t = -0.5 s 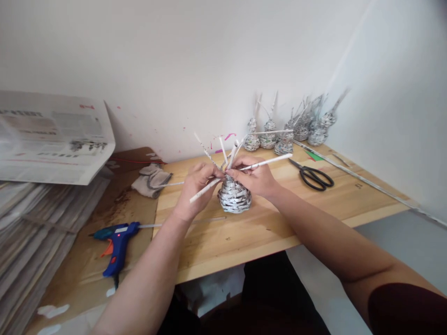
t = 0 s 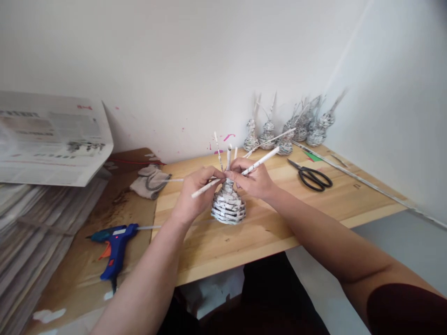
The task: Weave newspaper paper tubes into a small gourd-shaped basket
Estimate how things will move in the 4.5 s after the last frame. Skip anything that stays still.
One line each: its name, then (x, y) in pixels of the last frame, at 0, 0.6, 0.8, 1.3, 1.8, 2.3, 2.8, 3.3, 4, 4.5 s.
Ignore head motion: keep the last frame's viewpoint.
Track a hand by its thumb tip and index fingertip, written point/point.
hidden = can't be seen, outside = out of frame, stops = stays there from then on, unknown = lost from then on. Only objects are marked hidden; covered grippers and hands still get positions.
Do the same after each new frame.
partly woven newspaper basket with protruding paper tubes: (228, 203) (232, 200) (231, 198) (231, 199) (230, 201) (229, 202) (230, 200) (237, 201) (236, 196) (229, 195)
left hand: (222, 179)/(224, 181) (228, 178)/(222, 177) (226, 178)/(220, 178) (224, 178)/(221, 180) (223, 172)/(218, 177) (226, 179)/(221, 179) (225, 177)/(221, 178) (232, 182)/(225, 178) (223, 174)/(221, 175) (217, 172)/(215, 171)
right hand: (226, 173)/(230, 176) (226, 176)/(228, 170) (227, 176)/(228, 175) (226, 173)/(227, 176) (226, 172)/(228, 176) (225, 174)/(226, 178) (225, 169)/(224, 171) (226, 170)/(224, 173) (255, 154)/(241, 162) (226, 172)/(229, 167)

